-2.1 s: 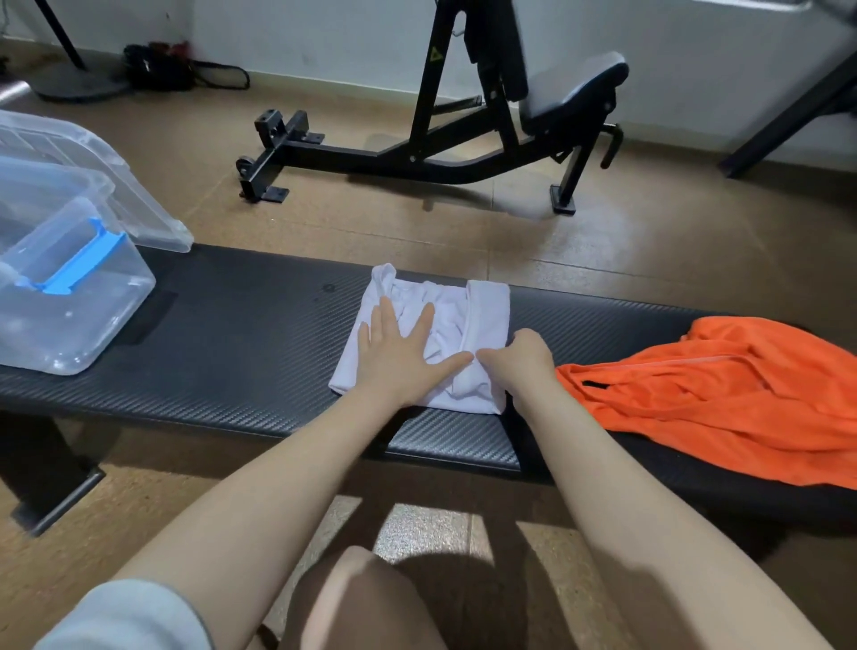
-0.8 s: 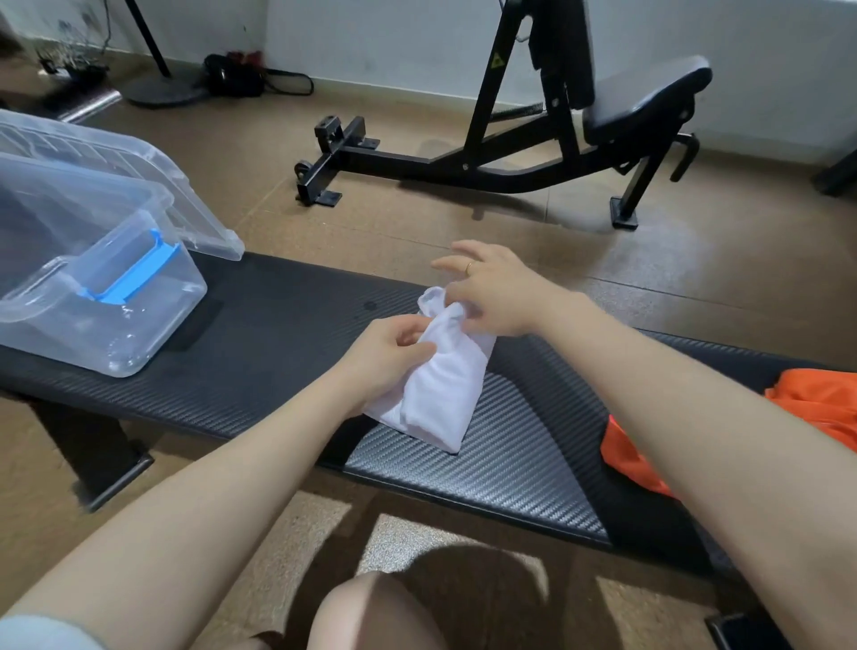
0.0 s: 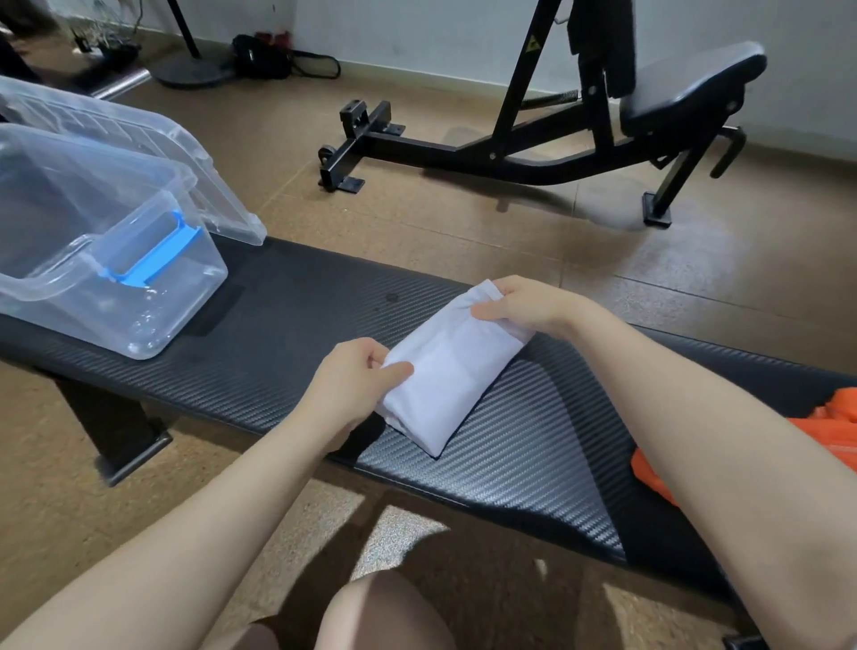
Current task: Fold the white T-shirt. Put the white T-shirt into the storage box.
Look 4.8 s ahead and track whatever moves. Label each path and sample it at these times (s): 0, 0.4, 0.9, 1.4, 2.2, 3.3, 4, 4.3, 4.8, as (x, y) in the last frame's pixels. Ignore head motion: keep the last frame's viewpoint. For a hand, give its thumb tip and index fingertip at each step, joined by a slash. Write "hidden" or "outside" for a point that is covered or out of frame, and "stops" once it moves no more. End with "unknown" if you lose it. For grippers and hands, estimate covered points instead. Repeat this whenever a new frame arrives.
white T-shirt: (451, 365) (456, 364) (462, 356) (452, 365) (469, 379) (20, 149) (101, 278) (82, 274) (116, 291)
left hand: (407, 362)/(396, 369) (412, 371)/(419, 351) (445, 415)/(399, 341) (420, 386)/(397, 385) (456, 368)/(458, 374) outside outside outside outside
right hand: (472, 313)/(462, 315) (460, 302)/(501, 293) (435, 415)/(419, 368) (488, 325)/(494, 290) (473, 369)/(456, 371) outside (29, 235)/(41, 255) (10, 260)/(53, 205) (10, 296)/(79, 243)

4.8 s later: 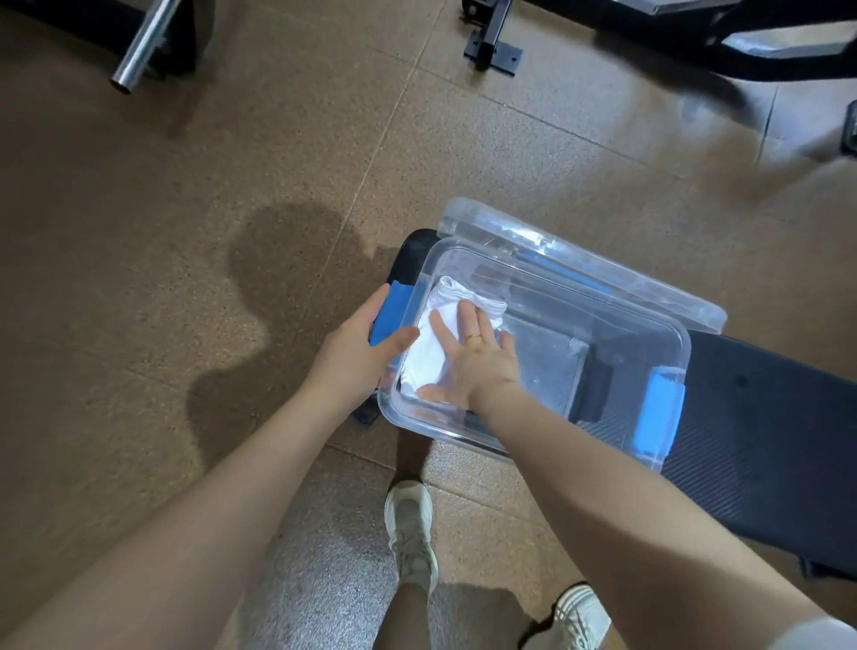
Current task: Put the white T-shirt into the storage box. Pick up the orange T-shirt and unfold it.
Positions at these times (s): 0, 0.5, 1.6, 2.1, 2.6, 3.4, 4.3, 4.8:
left hand: (415, 321)/(393, 277) (472, 280)/(471, 258) outside outside outside unknown
right hand: (417, 386)/(433, 307) (561, 379)/(552, 356) outside outside outside unknown

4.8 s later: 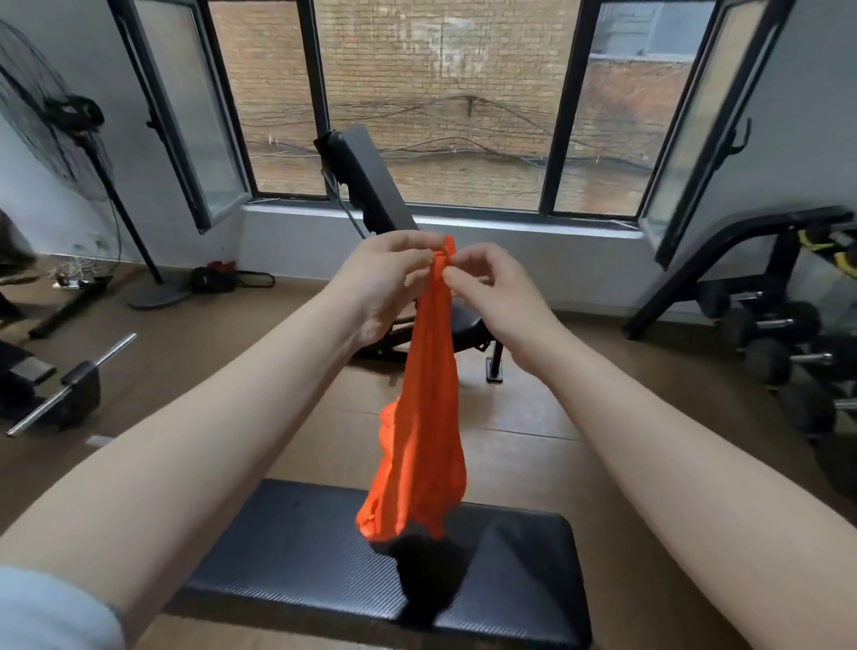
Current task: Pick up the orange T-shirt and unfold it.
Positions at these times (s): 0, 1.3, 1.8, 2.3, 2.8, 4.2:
orange sleeveless T-shirt: (423, 415) (412, 412) (386, 428) (419, 472) outside (397, 520)
left hand: (434, 259)/(450, 247) (345, 227)/(355, 223) (304, 259)/(267, 233) (268, 348)/(290, 286) (274, 471)/(297, 454) (345, 441)/(351, 438)
right hand: (443, 269)/(446, 265) (527, 360)/(513, 361) (535, 316)/(538, 309) (598, 355)/(603, 324) (728, 511)/(718, 506) (454, 448)/(456, 440)

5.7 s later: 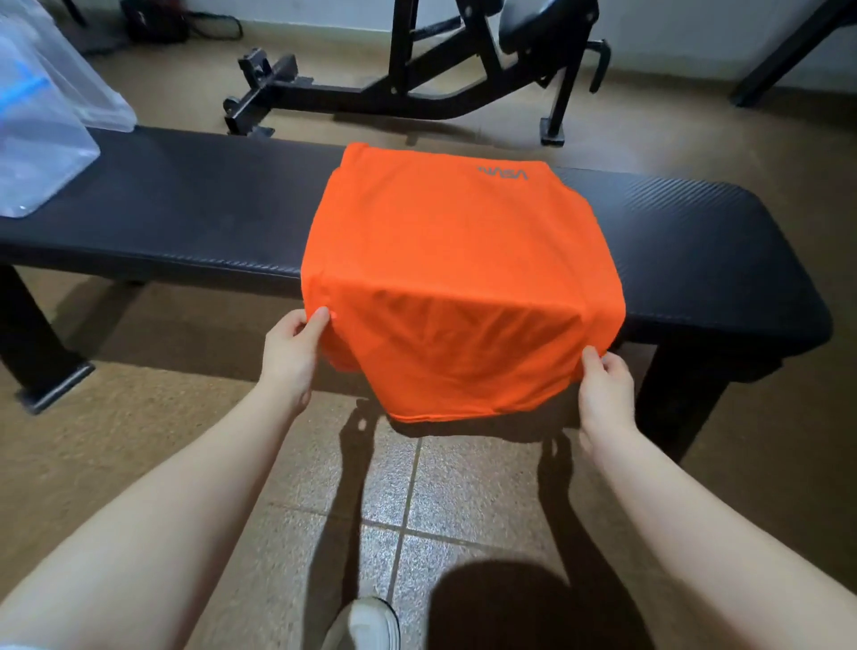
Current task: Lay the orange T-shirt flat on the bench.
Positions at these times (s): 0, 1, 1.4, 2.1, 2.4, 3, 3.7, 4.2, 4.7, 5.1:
orange sleeveless T-shirt: (459, 275) (410, 302) (403, 304) (390, 296) (387, 292) (375, 266) (345, 261) (366, 281) (381, 284) (356, 351)
left hand: (323, 311)/(328, 330) (275, 297)/(243, 284) (209, 239)/(217, 251) (240, 220)/(235, 220) (272, 194)/(262, 199) (289, 171)/(282, 140) (166, 253)/(145, 237) (231, 307)/(200, 292) (263, 428)/(267, 423) (201, 471)/(201, 474)
right hand: (592, 345)/(580, 352) (559, 337)/(561, 335) (566, 295)/(561, 290) (548, 256)/(543, 278) (521, 241)/(523, 258) (478, 223)/(509, 206) (525, 309)/(525, 325) (485, 365)/(490, 361) (458, 446)/(456, 445) (478, 492)/(470, 502)

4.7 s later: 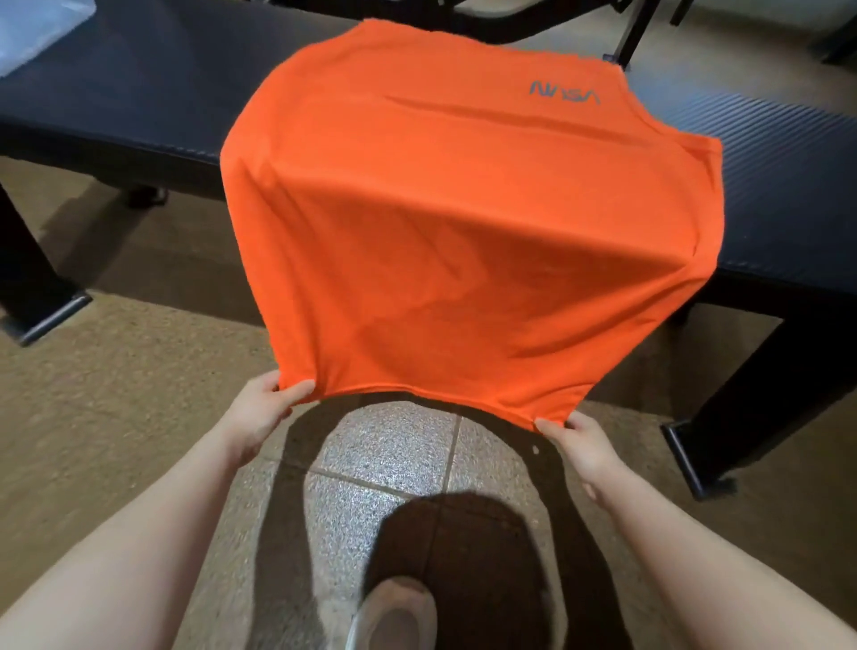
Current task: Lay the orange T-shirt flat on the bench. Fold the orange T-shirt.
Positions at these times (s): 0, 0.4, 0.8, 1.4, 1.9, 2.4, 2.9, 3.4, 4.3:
orange sleeveless T-shirt: (462, 228) (436, 305) (439, 252) outside outside (461, 165) (457, 158) (459, 106) (473, 156)
left hand: (315, 386)/(319, 381) (250, 432)/(251, 436) outside outside outside (348, 114)/(378, 85) (370, 84)/(354, 81) (384, 45)/(386, 71) (376, 103)/(351, 87)
right hand: (536, 425)/(531, 423) (573, 483)/(569, 495) outside unknown

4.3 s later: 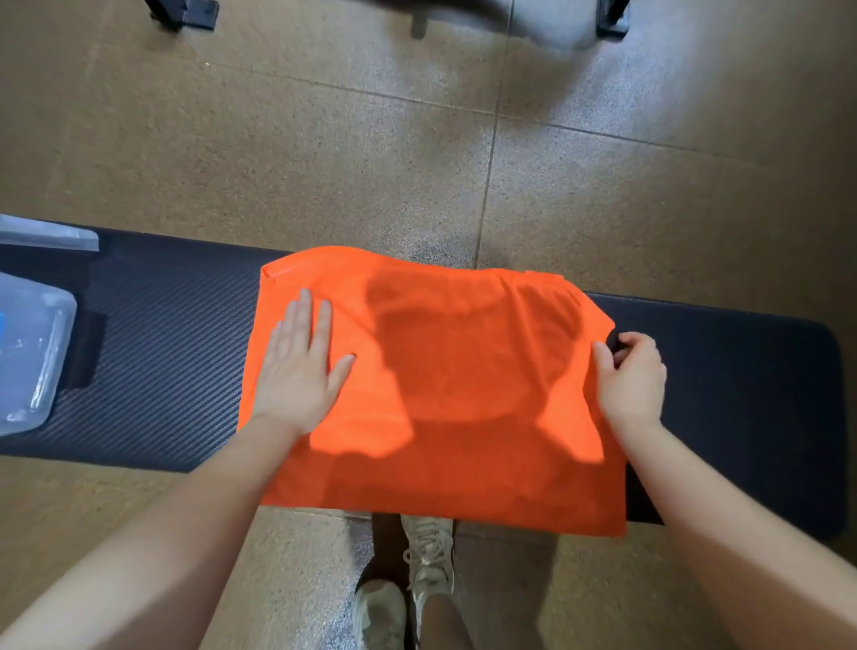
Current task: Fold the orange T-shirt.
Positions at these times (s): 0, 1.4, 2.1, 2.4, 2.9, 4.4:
orange sleeveless T-shirt: (439, 395) (421, 385) (418, 400) (405, 443) outside (442, 352)
left hand: (348, 354)/(319, 304) (311, 419)/(288, 372) (268, 501)/(277, 481) (208, 512)/(243, 483) outside (530, 397)/(535, 392)
right hand: (599, 345)/(616, 344) (542, 441)/(564, 396) (581, 521)/(578, 496) (591, 549)/(593, 559) outside (641, 326)/(642, 309)

